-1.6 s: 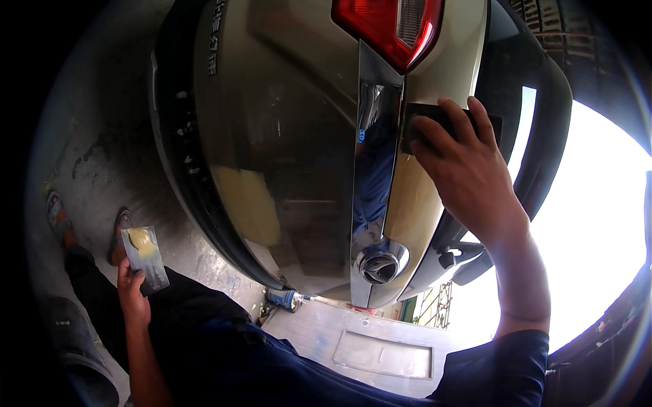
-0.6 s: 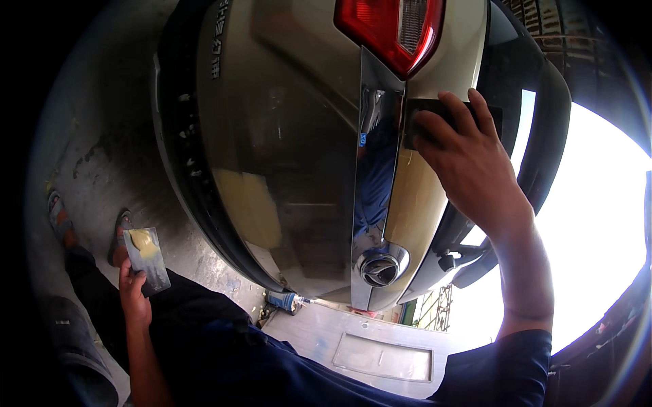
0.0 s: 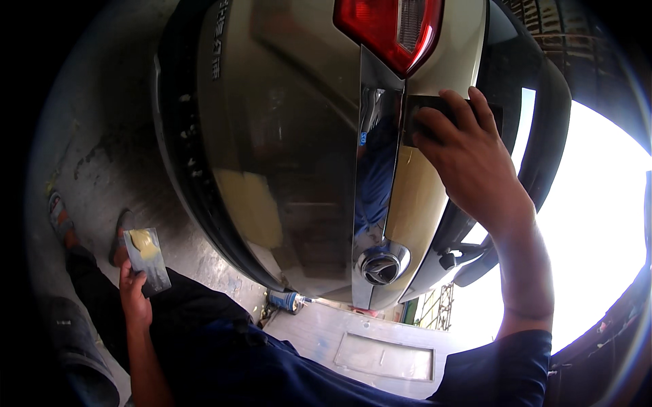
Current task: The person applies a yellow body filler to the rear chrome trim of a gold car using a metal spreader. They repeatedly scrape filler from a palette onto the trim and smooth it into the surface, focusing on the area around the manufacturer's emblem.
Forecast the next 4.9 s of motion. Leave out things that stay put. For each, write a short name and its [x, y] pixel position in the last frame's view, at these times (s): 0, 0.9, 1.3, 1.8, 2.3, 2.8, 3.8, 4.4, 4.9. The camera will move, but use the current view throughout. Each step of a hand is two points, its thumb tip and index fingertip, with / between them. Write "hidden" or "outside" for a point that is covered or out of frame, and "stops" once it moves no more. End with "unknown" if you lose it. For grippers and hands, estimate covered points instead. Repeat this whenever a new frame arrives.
metal palette with yellow filler: [148, 261] [148, 262] [147, 262] [147, 262] [147, 262] [148, 260] [208, 245] [198, 251] [200, 250]
flat metal spreader: [453, 123] [453, 150] [445, 160] [452, 162] [442, 171] [459, 190] [453, 143] [446, 133] [441, 152]
right hand: [436, 149]/[427, 140] [439, 180]/[427, 167] [429, 187]/[423, 174] [433, 191]/[427, 179] [426, 200]/[418, 186] [445, 225]/[430, 203] [447, 180]/[443, 149] [440, 166]/[433, 136] [437, 185]/[429, 155]

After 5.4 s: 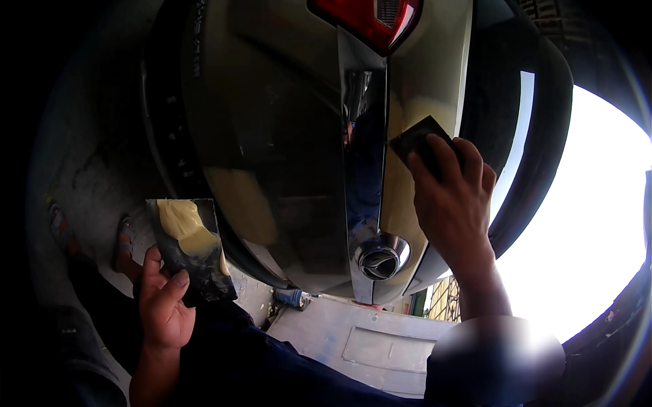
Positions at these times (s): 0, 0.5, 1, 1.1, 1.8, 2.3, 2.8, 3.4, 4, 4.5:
metal palette with yellow filler: [192, 251] [193, 250] [205, 251] [227, 252] [218, 242] [213, 240] [210, 238] [208, 237] [226, 239] [239, 230]
flat metal spreader: [431, 153] [430, 177] [423, 213] [390, 237] [447, 136] [439, 120] [437, 149] [433, 175] [422, 217] [404, 201]
left hand: [181, 280]/[172, 230] [182, 277]/[176, 230] [196, 276]/[190, 236] [218, 276]/[210, 237] [204, 271]/[198, 220] [200, 267]/[195, 220] [197, 265]/[191, 219] [196, 263]/[191, 219] [214, 261]/[207, 220] [223, 268]/[216, 208]
right hand: [431, 187]/[422, 159] [428, 208]/[419, 182] [416, 248]/[409, 220] [391, 274]/[385, 244] [437, 173]/[434, 144] [436, 155]/[427, 126] [434, 183]/[425, 155] [430, 207]/[420, 181] [413, 255]/[408, 224] [405, 234]/[404, 202]

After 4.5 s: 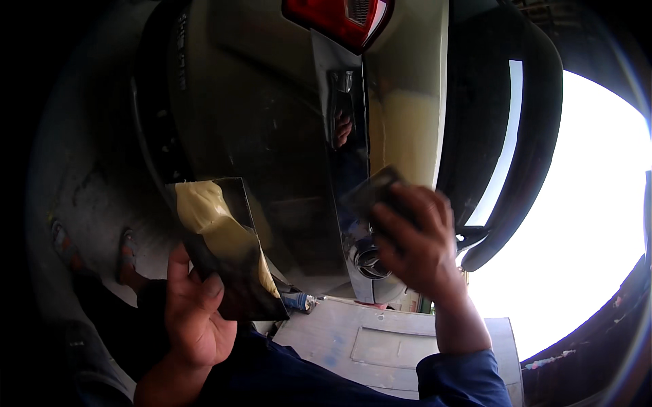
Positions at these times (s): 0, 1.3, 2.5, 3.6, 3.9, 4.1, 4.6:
metal palette with yellow filler: [226, 250] [265, 272] [223, 291] [225, 293] [227, 293] [235, 293] [270, 290]
flat metal spreader: [385, 209] [332, 316] [422, 192] [421, 205] [420, 217] [411, 240] [349, 298]
left hand: [214, 284]/[205, 232] [255, 299]/[246, 257] [214, 313]/[206, 277] [217, 313]/[209, 280] [219, 314]/[211, 281] [228, 312]/[219, 278] [257, 317]/[246, 272]
right hand: [389, 240]/[383, 210] [345, 344]/[329, 319] [414, 222]/[407, 198] [416, 236]/[410, 211] [417, 248]/[410, 222] [406, 275]/[400, 251] [358, 319]/[342, 307]

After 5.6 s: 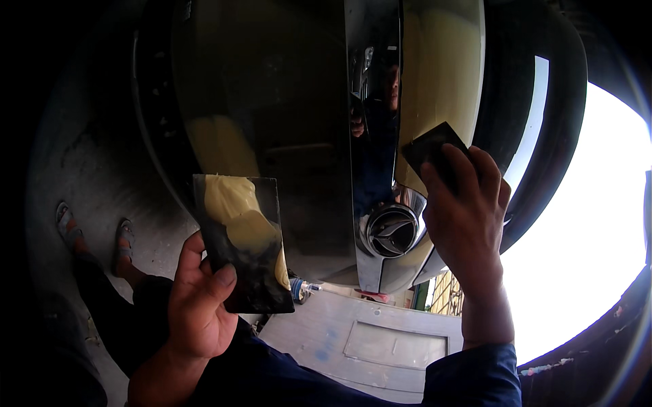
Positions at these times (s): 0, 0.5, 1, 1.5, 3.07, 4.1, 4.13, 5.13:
metal palette with yellow filler: [244, 244] [248, 243] [252, 241] [262, 240] [293, 223] [273, 222] [275, 225] [289, 138]
flat metal spreader: [444, 165] [443, 181] [444, 170] [423, 210] [386, 243] [442, 202] [438, 207] [402, 288]
right hand: [441, 199]/[435, 169] [442, 219]/[437, 189] [442, 204]/[433, 174] [424, 253]/[416, 227] [396, 274]/[388, 254] [433, 229]/[430, 205] [433, 237]/[428, 212] [421, 318]/[385, 266]

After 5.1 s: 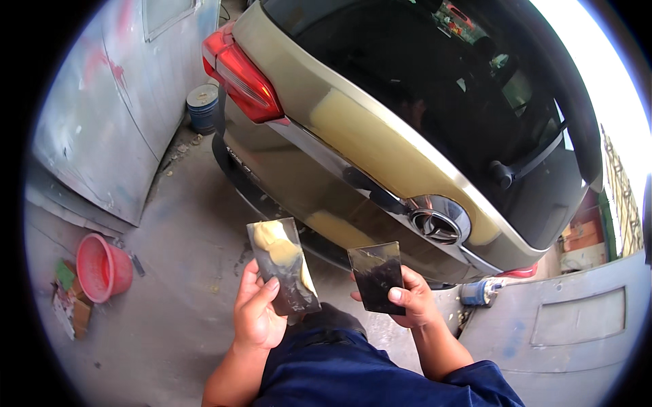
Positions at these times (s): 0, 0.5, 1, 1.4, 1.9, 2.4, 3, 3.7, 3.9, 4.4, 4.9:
metal palette with yellow filler: [283, 267] [347, 248] [278, 216] [258, 239] [267, 171] [260, 139] [260, 139] [297, 28] stops
flat metal spreader: [378, 278] [383, 259] [302, 262] [299, 273] [315, 235] [237, 202] [264, 212] [310, 215] [330, 202] [337, 187] [335, 180]
left hand: [274, 282]/[270, 253] [330, 257]/[335, 225] [252, 255]/[271, 209] [236, 221]/[259, 206] [257, 167]/[281, 147] [250, 133]/[275, 121] [249, 139]/[275, 130] [288, 23]/[303, 25] [287, 23]/[306, 24] stops
right hand: [393, 292]/[372, 269] [395, 261]/[387, 246] [311, 272]/[328, 253] [322, 300]/[331, 274] [312, 268]/[323, 247] [228, 212]/[245, 200] [253, 221]/[273, 224] [309, 221]/[317, 223] [329, 204]/[339, 210] [337, 191]/[344, 201] [335, 183]/[343, 194]

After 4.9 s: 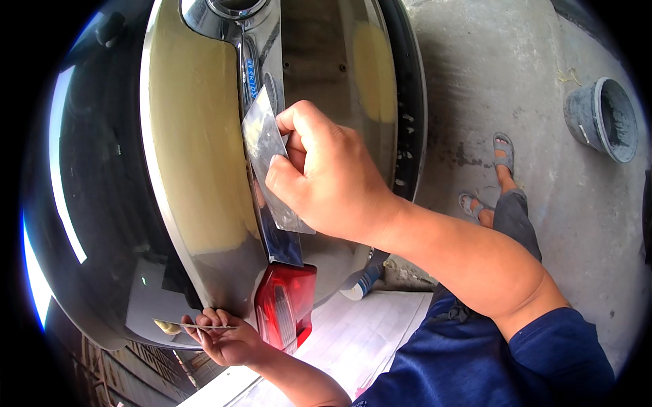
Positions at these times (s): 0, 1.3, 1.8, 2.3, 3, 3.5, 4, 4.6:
flat metal spreader: [274, 163] [272, 172] [273, 186] [273, 200] [277, 218] [278, 227] [279, 235] [278, 246]
right hand: [280, 158]/[287, 133] [275, 169]/[282, 146] unknown

